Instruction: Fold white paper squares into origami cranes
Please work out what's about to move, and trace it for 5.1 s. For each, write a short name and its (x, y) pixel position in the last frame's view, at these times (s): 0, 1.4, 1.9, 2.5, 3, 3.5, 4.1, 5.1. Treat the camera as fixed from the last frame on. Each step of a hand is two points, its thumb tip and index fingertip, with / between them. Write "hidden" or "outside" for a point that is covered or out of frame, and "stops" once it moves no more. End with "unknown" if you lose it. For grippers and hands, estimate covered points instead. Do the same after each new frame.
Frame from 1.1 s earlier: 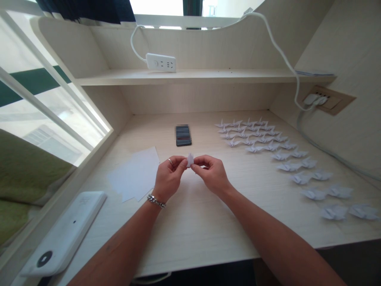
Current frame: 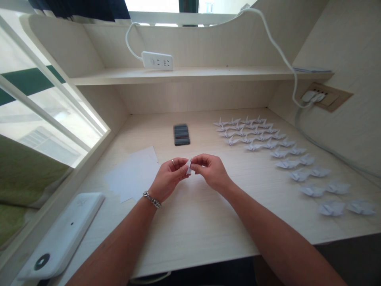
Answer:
left hand: (190, 166)/(190, 164) (192, 167)/(190, 169) (195, 167)/(192, 171) (195, 170)/(191, 165) (193, 169)/(191, 165) (192, 169)/(191, 167) (191, 166)/(187, 163) (187, 163)/(185, 167)
right hand: (190, 166)/(190, 164) (191, 166)/(193, 160) (192, 164)/(195, 160) (189, 165)/(192, 161) (194, 166)/(195, 162) (193, 168)/(193, 164) (188, 167)/(190, 162) (186, 169)/(187, 174)

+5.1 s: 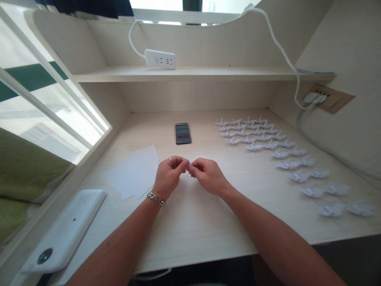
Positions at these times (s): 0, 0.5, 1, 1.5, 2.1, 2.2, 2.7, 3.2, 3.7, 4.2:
left hand: (189, 162)/(187, 166) (190, 163)/(187, 167) (187, 160)/(186, 162) (187, 161)/(189, 158) (192, 165)/(192, 164) (193, 167)/(192, 165) (196, 171)/(195, 171) (195, 171)/(192, 173) (194, 168)/(191, 171) (191, 163)/(190, 163)
right hand: (188, 168)/(188, 173) (188, 168)/(188, 170) (188, 167)/(189, 169) (189, 166)/(190, 166) (193, 165)/(194, 162) (193, 166)/(194, 163) (196, 172)/(195, 172) (196, 167)/(192, 170) (194, 167)/(191, 169) (193, 164)/(190, 163)

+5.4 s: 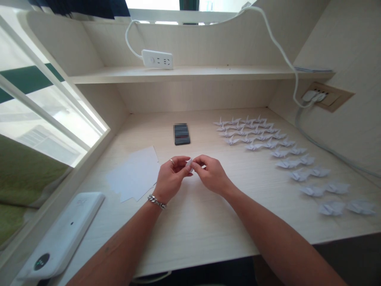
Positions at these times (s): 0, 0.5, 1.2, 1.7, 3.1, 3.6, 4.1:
left hand: (194, 166)/(190, 160) (192, 167)/(187, 161) (191, 169)/(186, 166) (192, 166)/(190, 167) (190, 169)/(189, 167) (190, 168)/(186, 174) (194, 169)/(191, 179)
right hand: (193, 164)/(190, 167) (192, 162)/(190, 166) (192, 165)/(192, 169) (192, 164)/(193, 167) (193, 171)/(193, 175) (192, 165)/(194, 173) (191, 170)/(197, 179)

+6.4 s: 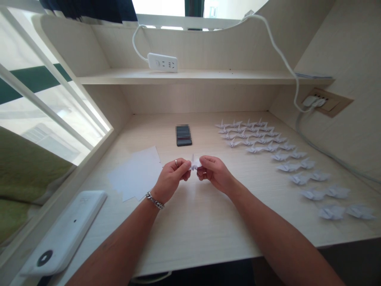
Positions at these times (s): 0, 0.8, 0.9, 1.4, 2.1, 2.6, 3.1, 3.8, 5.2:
white origami crane: (195, 164) (201, 157) (199, 160) (191, 160) (200, 155) (233, 150) stops
left hand: (191, 162)/(188, 173) (179, 154)/(178, 165) (181, 155)/(182, 166) (187, 158)/(184, 167) (192, 163)/(189, 168) (198, 173)/(195, 180) (200, 174)/(196, 181) (200, 175)/(197, 181) (198, 178)/(197, 181)
right hand: (202, 157)/(201, 168) (204, 156)/(208, 163) (202, 158)/(206, 165) (201, 156)/(204, 160) (204, 156)/(204, 158) (234, 150)/(233, 151) (238, 150)/(237, 152) (237, 151)/(236, 152) (245, 150)/(241, 152)

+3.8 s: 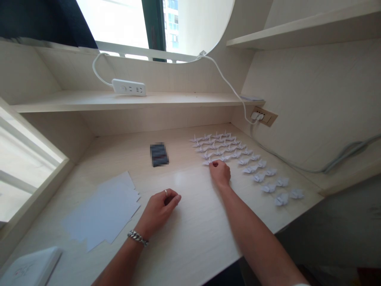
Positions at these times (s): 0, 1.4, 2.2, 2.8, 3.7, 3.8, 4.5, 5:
white paper square: (102, 216) (102, 216) (102, 216) (103, 223) (110, 219) (111, 217) (175, 203) (179, 204)
left hand: (181, 196)/(178, 203) (180, 199)/(178, 202) (127, 205)/(128, 203) (109, 220)/(99, 212) (121, 211)/(113, 204) (119, 210)/(113, 206) (152, 201)/(152, 199) (165, 220)/(175, 214)
right hand: (212, 164)/(211, 164) (218, 163)/(215, 165) (174, 185)/(179, 191) (175, 186)/(182, 195) (175, 188)/(180, 197) (175, 188)/(179, 196) (181, 188)/(182, 192) (187, 193)/(187, 196)

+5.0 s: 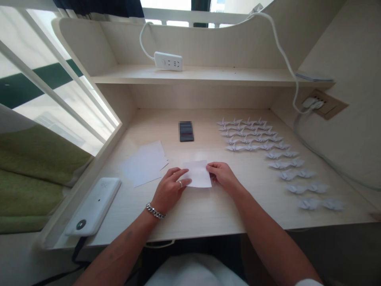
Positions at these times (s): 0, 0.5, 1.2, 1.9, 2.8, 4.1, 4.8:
white paper square: (197, 174) (198, 185) (196, 176) stops
left hand: (184, 183)/(192, 180) (189, 193)/(194, 191) (189, 178)/(184, 173) (188, 177)/(183, 175) (188, 177)/(183, 177) stops
right hand: (206, 168)/(205, 170) (208, 196)/(203, 190) (204, 177)/(207, 174) (205, 176)/(211, 178) stops

